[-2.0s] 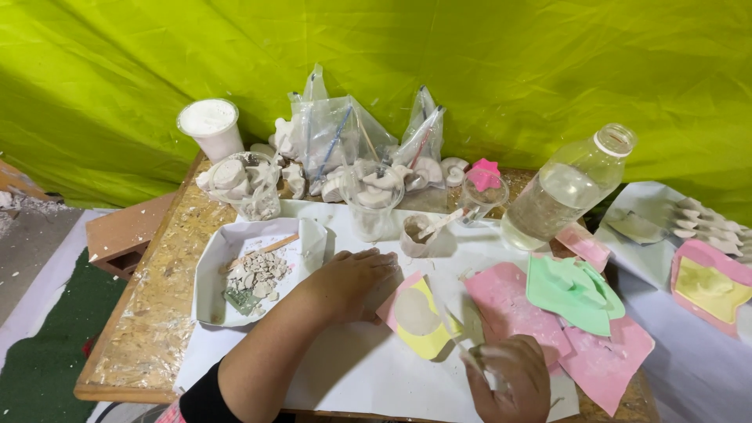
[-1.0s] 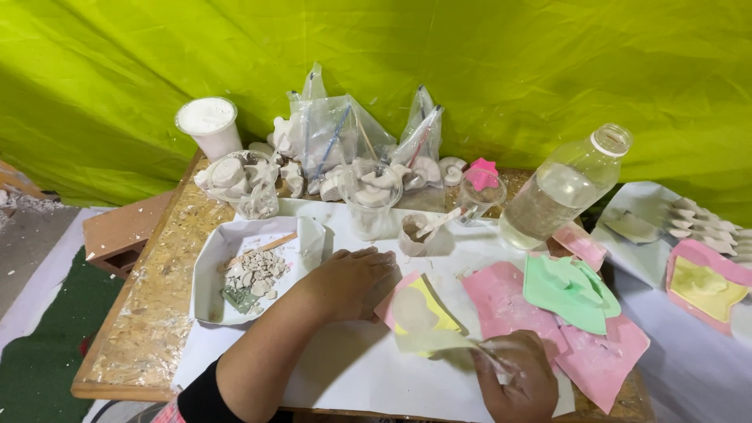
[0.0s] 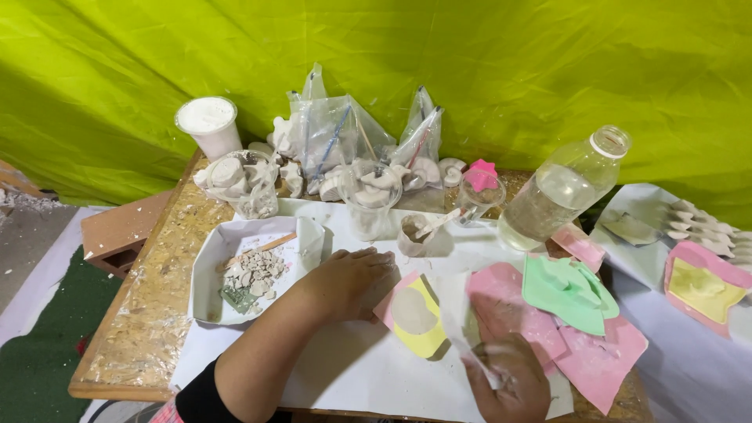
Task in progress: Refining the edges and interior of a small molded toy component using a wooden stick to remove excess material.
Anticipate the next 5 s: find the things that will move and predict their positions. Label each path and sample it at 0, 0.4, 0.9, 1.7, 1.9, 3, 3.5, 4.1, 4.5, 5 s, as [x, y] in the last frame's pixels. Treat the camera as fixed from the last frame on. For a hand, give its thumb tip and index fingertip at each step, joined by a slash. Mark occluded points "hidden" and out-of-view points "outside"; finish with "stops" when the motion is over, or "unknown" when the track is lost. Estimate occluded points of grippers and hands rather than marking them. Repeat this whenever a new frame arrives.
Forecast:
white paper card: [456, 315] [463, 320] [426, 351] [431, 345] [451, 313] [468, 311] [429, 323] [465, 320] [466, 311] [446, 314]
left hand: [372, 321]/[391, 265] [372, 321]/[392, 265] [372, 322]/[393, 263] [373, 324]/[401, 279] [378, 326]/[401, 277] [381, 317]/[397, 275] [375, 297]/[395, 268] [378, 312]/[394, 268] stops
right hand: [464, 356]/[472, 362] [472, 357]/[476, 355] [449, 371]/[462, 370] [467, 356]/[475, 356] [473, 350]/[478, 352] [484, 341]/[490, 338] [452, 364]/[463, 362] [485, 340]/[495, 335] [485, 339]/[497, 336] [461, 356]/[472, 367]

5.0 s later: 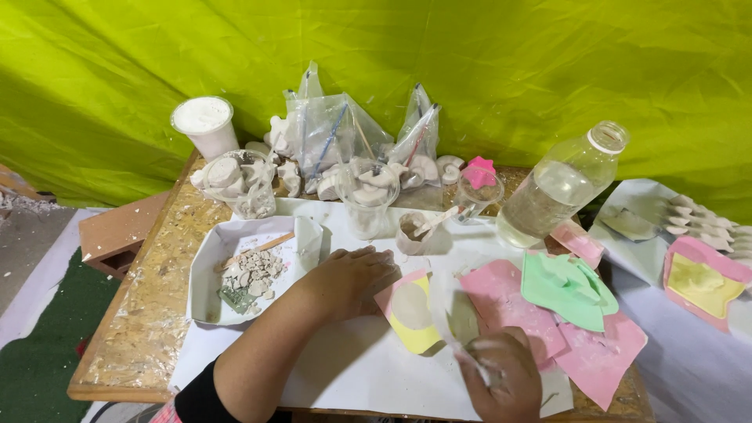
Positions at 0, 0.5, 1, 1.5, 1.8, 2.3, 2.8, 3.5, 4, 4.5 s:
white paper card: [444, 313] [424, 341] [454, 320] [459, 305] [462, 308] [455, 310] [420, 322] [451, 309] [424, 329] [418, 363]
right hand: [459, 354]/[470, 365] [460, 355]/[466, 352] [475, 341]/[485, 340] [475, 344]/[485, 347] [480, 339]/[493, 333] [473, 343]/[485, 345] [452, 364]/[466, 366] [468, 349]/[477, 351] [455, 360]/[470, 364] [451, 369]/[461, 371]

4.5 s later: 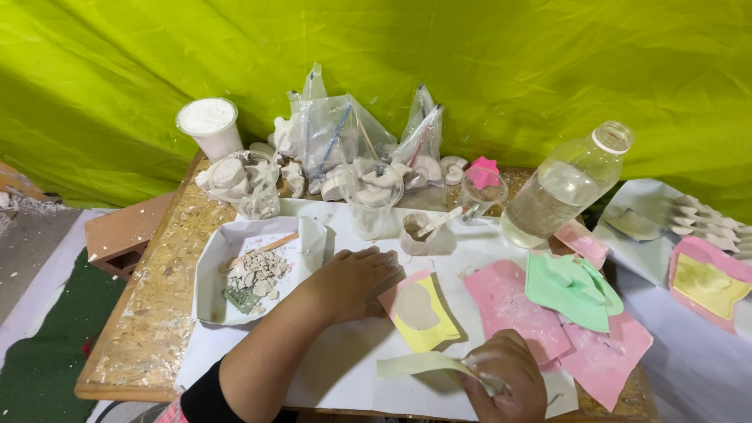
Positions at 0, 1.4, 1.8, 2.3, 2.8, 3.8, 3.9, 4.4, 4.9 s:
white paper card: [423, 363] [459, 306] [457, 309] [424, 324] [428, 344] [433, 337] [427, 348] [466, 313] [432, 318]
right hand: [456, 369]/[467, 370] [475, 346]/[489, 346] [476, 349]/[485, 351] [462, 364]/[471, 365] [463, 353]/[474, 358] [459, 365]/[465, 368] [472, 356]/[471, 362] [487, 342]/[495, 344] [458, 361]/[471, 365]

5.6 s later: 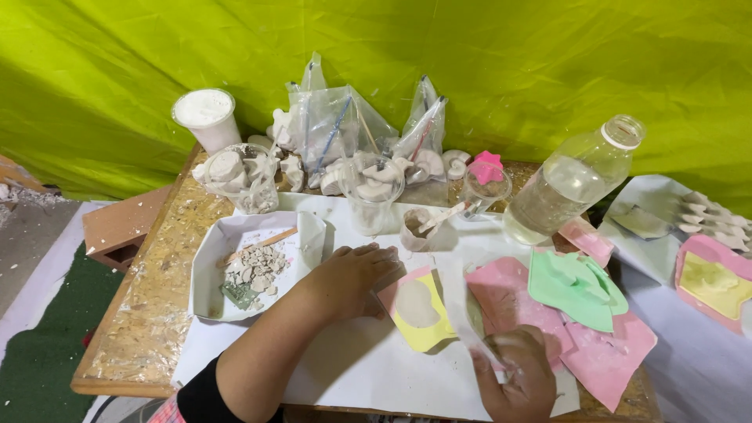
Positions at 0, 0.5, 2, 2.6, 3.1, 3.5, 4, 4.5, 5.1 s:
white paper card: [459, 309] [423, 345] [465, 321] [439, 316] [462, 329] [482, 308] [481, 307] [475, 312] [426, 302]
yellow plaster mold: [419, 310] [419, 310] [419, 310] [419, 310] [419, 310] [420, 311] [421, 314] [423, 312] [410, 326]
left hand: [379, 316]/[396, 262] [381, 315]/[397, 262] [372, 308]/[399, 280] [378, 305]/[405, 276] [366, 300]/[395, 266] [393, 295]/[402, 287] [382, 289]/[409, 287] [390, 282]/[406, 285] [404, 258]/[389, 282]
right hand: [476, 348]/[482, 353] [462, 361]/[469, 364] [491, 338]/[502, 335] [469, 357]/[481, 362] [485, 345]/[499, 339] [498, 338]/[517, 326] [499, 341]/[514, 332] [487, 339]/[502, 347] [446, 339]/[445, 337]

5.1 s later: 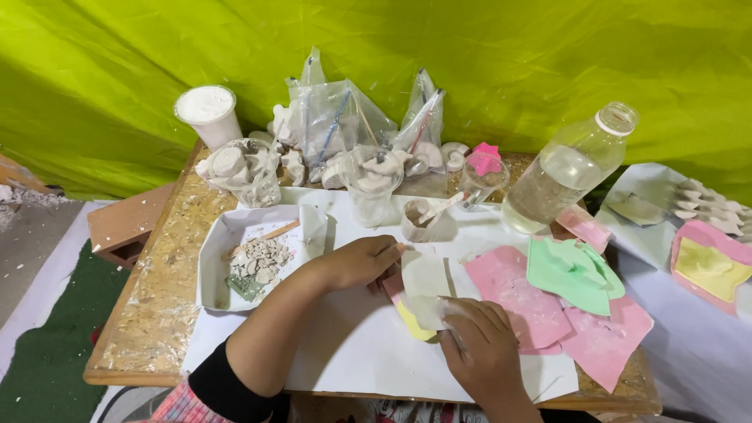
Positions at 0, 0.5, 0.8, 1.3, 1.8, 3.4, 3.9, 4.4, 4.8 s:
white paper card: [427, 289] [419, 296] [419, 292] [418, 293] [458, 278] hidden hidden hidden hidden
yellow plaster mold: [411, 313] hidden hidden hidden [447, 284] outside outside outside outside
left hand: [404, 246]/[390, 271] [390, 263]/[400, 250] [395, 262]/[405, 261] [408, 271]/[405, 260] [423, 249]/[426, 236] [378, 294]/[384, 280] [406, 271]/[421, 263] [401, 264]/[416, 252] [404, 264]/[417, 251]
right hand: [446, 324]/[445, 322] [416, 347]/[422, 338] [395, 346]/[407, 300] [422, 339]/[403, 285] [456, 293]/[455, 272] outside outside outside outside

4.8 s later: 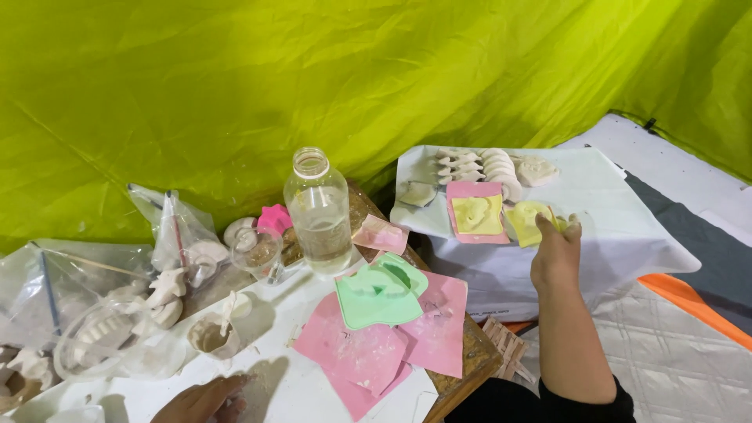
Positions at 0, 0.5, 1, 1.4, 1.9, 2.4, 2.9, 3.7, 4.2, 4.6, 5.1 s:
yellow plaster mold: [530, 221] [461, 273] [461, 273] hidden hidden hidden hidden hidden hidden hidden hidden
small plaster-coated mixing cup: [213, 336] [213, 336] [213, 336] [210, 354] [199, 388] [173, 389] [164, 403] [176, 400] [174, 399] [166, 395] [176, 393]
plaster-coated wooden stick: [228, 313] [228, 313] [228, 313] [216, 336] [177, 385] [154, 410] [164, 405] [166, 392] [176, 397] [184, 375] [164, 389]
left hand: [237, 397]/[243, 374] [200, 411]/[202, 395] [215, 381]/[179, 357] [228, 379]/[177, 340] [212, 394]/[184, 381] [198, 384]/[168, 388] [190, 395]/[170, 386] [179, 389]/[158, 382] [178, 393]/[152, 381] [173, 400]/[153, 383] [182, 388]/[161, 376]
right hand: [540, 213]/[574, 217] [518, 274]/[550, 258] [245, 332]/[263, 284] [201, 338]/[207, 350] [144, 408]/[155, 397] outside outside/[149, 421] [153, 409]/[161, 405] [150, 417]/[155, 410] [157, 396]/[159, 376] [154, 402]/[146, 406]

